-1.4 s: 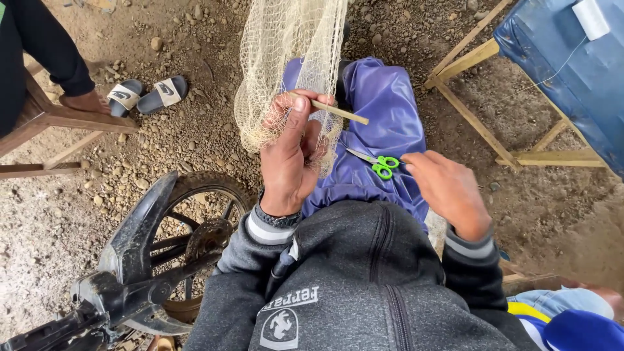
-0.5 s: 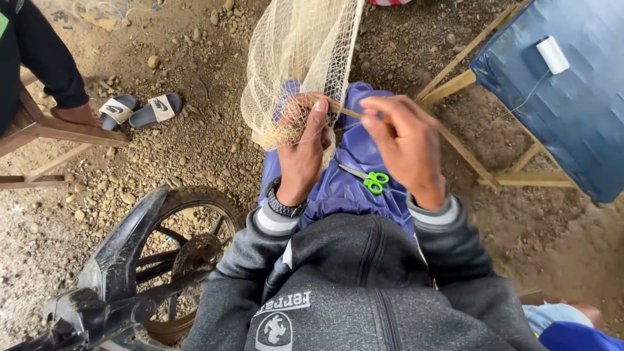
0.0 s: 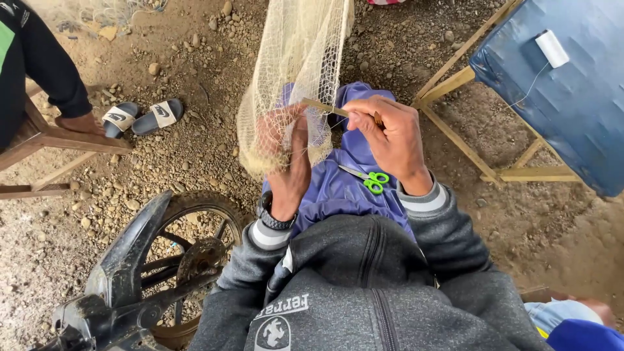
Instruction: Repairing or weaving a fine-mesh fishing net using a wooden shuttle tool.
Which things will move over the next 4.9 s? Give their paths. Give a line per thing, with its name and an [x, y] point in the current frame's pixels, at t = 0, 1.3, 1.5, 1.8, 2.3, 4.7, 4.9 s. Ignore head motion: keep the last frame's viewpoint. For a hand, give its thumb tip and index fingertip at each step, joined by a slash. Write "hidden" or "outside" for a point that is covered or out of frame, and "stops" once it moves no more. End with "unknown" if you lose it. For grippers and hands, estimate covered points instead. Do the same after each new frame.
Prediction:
cream fine-mesh fishing net: [294, 73] [349, 80] [346, 80] [333, 82] [326, 69] [317, 71] [317, 71]
flat bamboo mesh gauge stick: [327, 107] [418, 130] [415, 124] [393, 117] [377, 110] hidden hidden
pointed brown wooden netting shuttle: [377, 119] hidden hidden hidden hidden hidden [433, 103]
left hand: [311, 128]/[314, 129] [342, 169]/[348, 148] [356, 161]/[348, 153] [326, 178]/[323, 166] [342, 145]/[330, 117] [366, 129]/[358, 121] [358, 135]/[359, 125]
right hand: [356, 108]/[341, 107] [429, 127]/[421, 125] [427, 125]/[416, 121] [404, 113]/[393, 112] [391, 109]/[381, 110] unknown

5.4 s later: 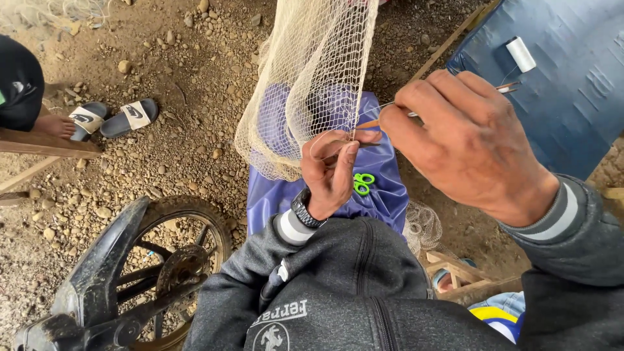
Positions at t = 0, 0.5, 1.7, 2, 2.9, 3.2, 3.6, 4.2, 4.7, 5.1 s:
flat bamboo mesh gauge stick: [363, 142] hidden [359, 147] [357, 145] hidden hidden hidden hidden [349, 132] [347, 142]
pointed brown wooden netting shuttle: [414, 113] [428, 108] [361, 127] [349, 130] [348, 119] [342, 125] [337, 141] [363, 98] [408, 168] [345, 269]
left hand: [352, 147]/[336, 140] [352, 142]/[344, 133] [346, 143]/[335, 130] [347, 142]/[336, 129] [345, 138]/[335, 122] [345, 135]/[336, 121] [349, 139]/[339, 125] [341, 143]/[338, 129] [342, 128]/[337, 120] [335, 139]/[330, 130]
right hand: [392, 98]/[407, 125] [378, 107]/[388, 136] [363, 121]/[368, 114] [353, 124]/[358, 112] [334, 127]/[334, 119] [341, 113]/[348, 113] [345, 122]/[341, 124] [317, 154]/[322, 158] [399, 178]/[406, 147] [340, 252]/[329, 239]

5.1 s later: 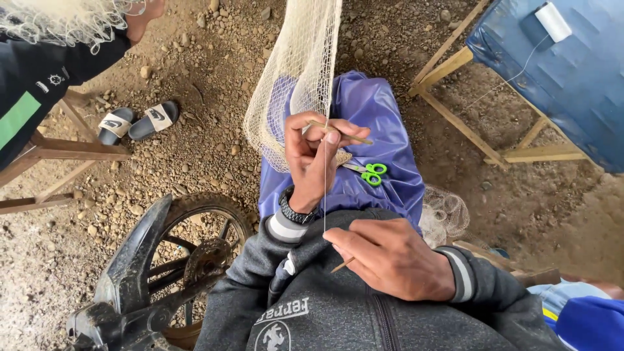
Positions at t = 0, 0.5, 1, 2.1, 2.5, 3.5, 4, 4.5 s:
cream fine-mesh fishing net: [297, 70] [282, 80] [282, 75] [268, 80] [271, 79] [281, 78] [291, 88] [293, 89]
flat bamboo mesh gauge stick: [343, 135] [329, 136] [326, 141] [319, 129] [310, 126] [325, 131] [339, 148] [343, 151]
pointed brown wooden netting shuttle: [345, 263] [328, 269] [255, 287] [340, 90] [310, 114] [336, 233] [336, 242] [330, 259]
left hand: [330, 132]/[325, 123] [302, 138]/[307, 132] [297, 149]/[301, 140] [293, 129]/[298, 128] [295, 130]/[298, 123] [300, 125]/[307, 123] [315, 141]/[321, 138] [318, 146]/[322, 142]
right hand: [341, 246]/[328, 234] [324, 247]/[309, 236] [252, 314]/[237, 241] [308, 101]/[330, 103] [308, 118]/[307, 108] [339, 218]/[323, 206] [337, 221]/[324, 215] [331, 244]/[315, 237]

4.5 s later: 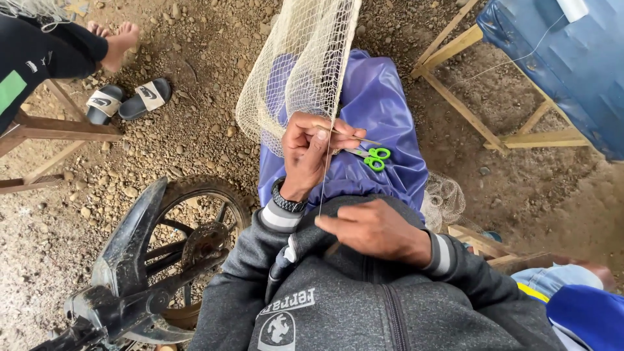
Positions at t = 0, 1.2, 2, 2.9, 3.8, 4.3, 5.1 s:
cream fine-mesh fishing net: [297, 68] [290, 58] [282, 69] [275, 62] [284, 52] [281, 42] [288, 48]
flat bamboo mesh gauge stick: [349, 137] [339, 131] [338, 126] [319, 117] hidden hidden [332, 125]
pointed brown wooden netting shuttle: [333, 248] [260, 277] [357, 108] [326, 113] [297, 89] [277, 73] [344, 86]
left hand: [323, 130]/[328, 126] [308, 136]/[314, 130] [305, 124]/[316, 125] [298, 118]/[305, 118] [304, 116]/[308, 115] [312, 119]/[313, 118] [302, 112]/[307, 109]
right hand: [335, 232]/[317, 225] [266, 283]/[245, 221] [352, 104]/[364, 107] [347, 117]/[335, 114] [299, 98]/[296, 102] [273, 79]/[312, 90] [336, 100]/[335, 93]

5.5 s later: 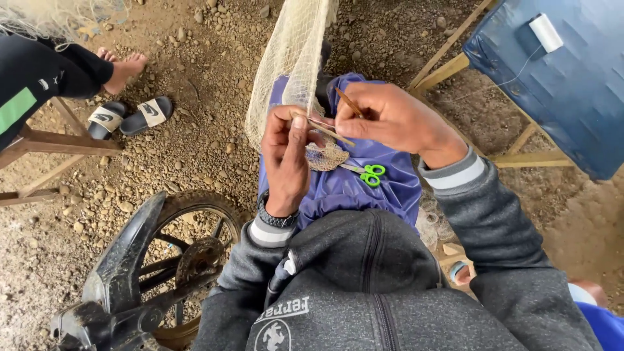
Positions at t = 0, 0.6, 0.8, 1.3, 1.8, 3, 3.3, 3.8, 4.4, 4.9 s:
cream fine-mesh fishing net: [293, 63] [278, 63] [280, 59] [282, 64] [280, 66] [281, 73] [285, 74] [289, 80] [302, 95] [307, 97]
flat bamboo mesh gauge stick: [328, 132] [316, 128] [317, 130] [315, 126] [313, 132] [321, 132] [324, 134] [327, 141] [333, 163] [336, 166]
pointed brown wooden netting shuttle: [351, 103] [381, 109] [354, 95] hidden hidden [408, 260] [346, 187] [304, 248] [303, 251] [306, 254]
left hand: [294, 116]/[302, 114] [285, 114]/[294, 114] [286, 116]/[292, 115] [293, 112]/[301, 111] [281, 112]/[290, 112] [295, 122]/[305, 120] [297, 125]/[305, 123] [302, 133]/[311, 132] [320, 156]/[326, 156] [322, 158]/[328, 157]
right hand: [335, 125]/[339, 129] [369, 45]/[353, 46] [326, 106]/[324, 92] [328, 141]/[331, 145] [341, 152]/[344, 152] [371, 256]/[346, 249] [321, 187]/[319, 167] [301, 226]/[285, 215] [310, 234]/[304, 226] [314, 237]/[306, 228]

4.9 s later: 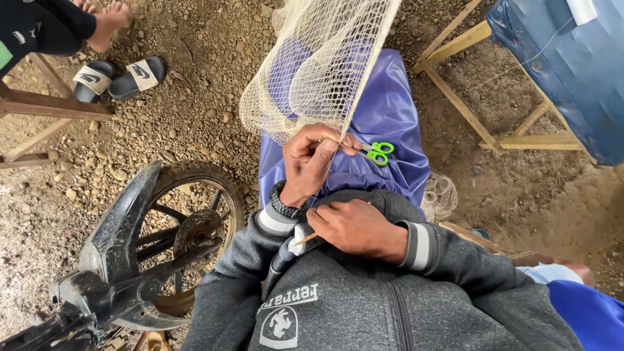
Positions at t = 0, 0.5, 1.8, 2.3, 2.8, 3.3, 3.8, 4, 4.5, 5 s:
cream fine-mesh fishing net: [320, 66] [293, 34] [279, 22] [301, 14] [291, 21] [293, 24] [284, 28] [286, 24] [290, 30] [306, 43]
flat bamboo mesh gauge stick: [349, 147] [292, 92] [312, 84] [326, 81] [339, 79] [352, 86] [348, 78] [353, 74] [345, 76] [371, 94]
pointed brown wooden netting shuttle: [310, 237] [488, 133] hidden hidden outside [426, 79] [388, 87] [397, 87] [427, 87] [379, 69]
left hand: [334, 137]/[340, 137] [266, 84]/[274, 77] [304, 82]/[301, 73] [343, 78]/[343, 66] [334, 81]/[331, 72] [323, 76]/[328, 67] [316, 73]/[323, 68] [324, 66]/[330, 65] [326, 79]/[330, 65] [354, 95]/[354, 81]
right hand: [319, 221]/[311, 210] [480, 128]/[462, 111] [570, 215]/[558, 197] [272, 179]/[310, 162] outside [446, 75]/[426, 47] [372, 82]/[362, 76] [373, 71]/[358, 70] [443, 97]/[421, 40] [402, 34]/[416, 73]

